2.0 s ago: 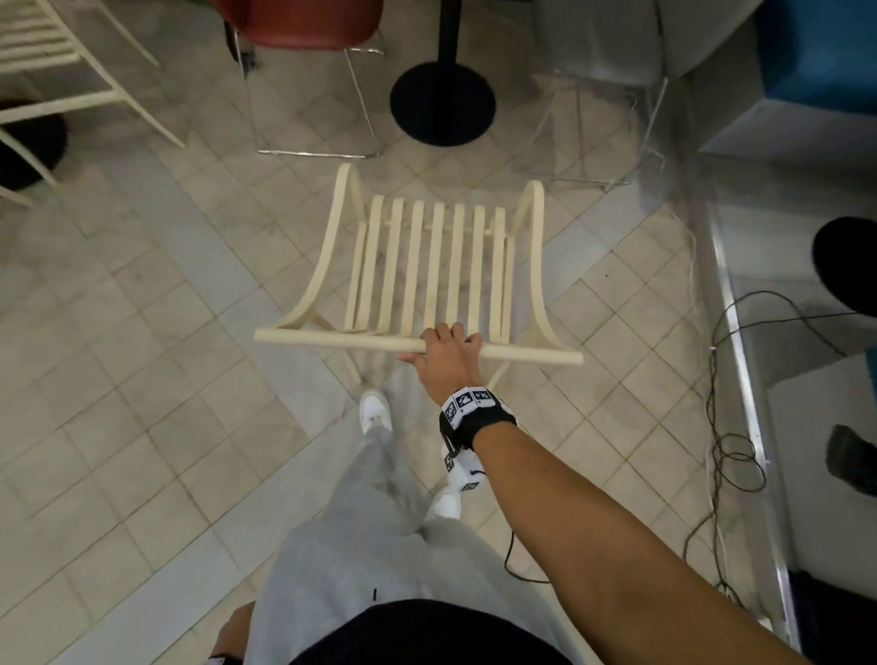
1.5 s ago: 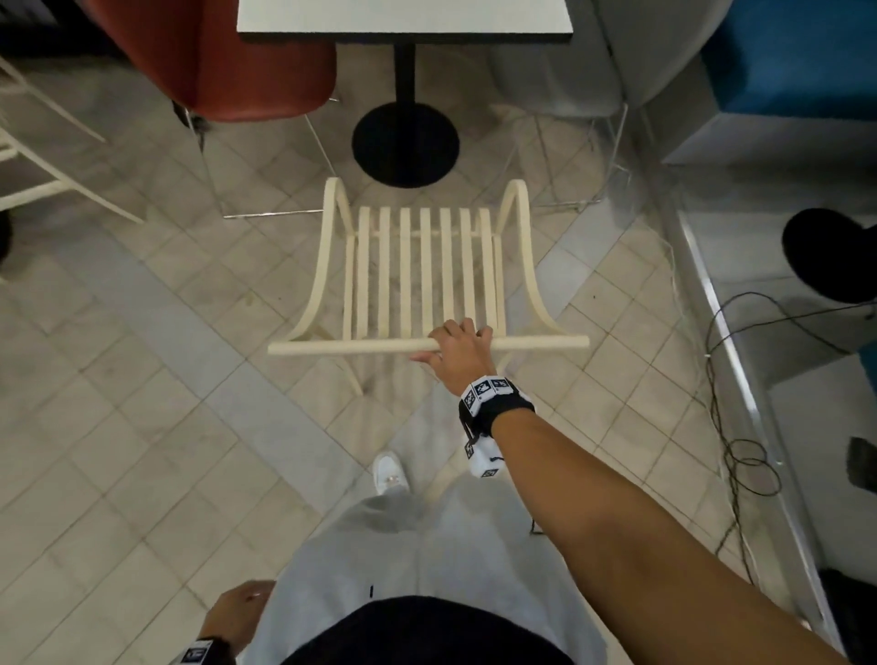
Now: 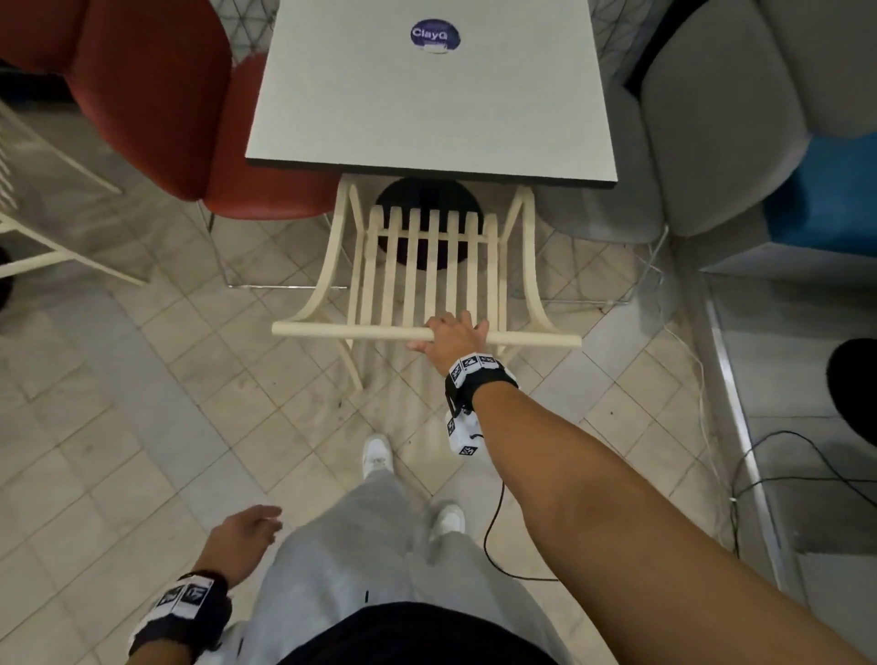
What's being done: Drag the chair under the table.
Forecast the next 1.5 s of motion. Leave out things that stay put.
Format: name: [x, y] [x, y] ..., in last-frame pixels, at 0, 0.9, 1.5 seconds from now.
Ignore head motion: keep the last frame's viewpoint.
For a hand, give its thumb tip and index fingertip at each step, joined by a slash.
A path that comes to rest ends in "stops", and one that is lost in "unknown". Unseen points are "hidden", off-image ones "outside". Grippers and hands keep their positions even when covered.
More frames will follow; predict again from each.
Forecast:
cream slatted armchair: [430, 278] [432, 239] [437, 232]
left hand: [271, 531]/[284, 524] [364, 310]/[361, 298] [374, 302]/[367, 288]
right hand: [409, 339]/[431, 335] [512, 316]/[520, 310] [519, 304]/[525, 297]

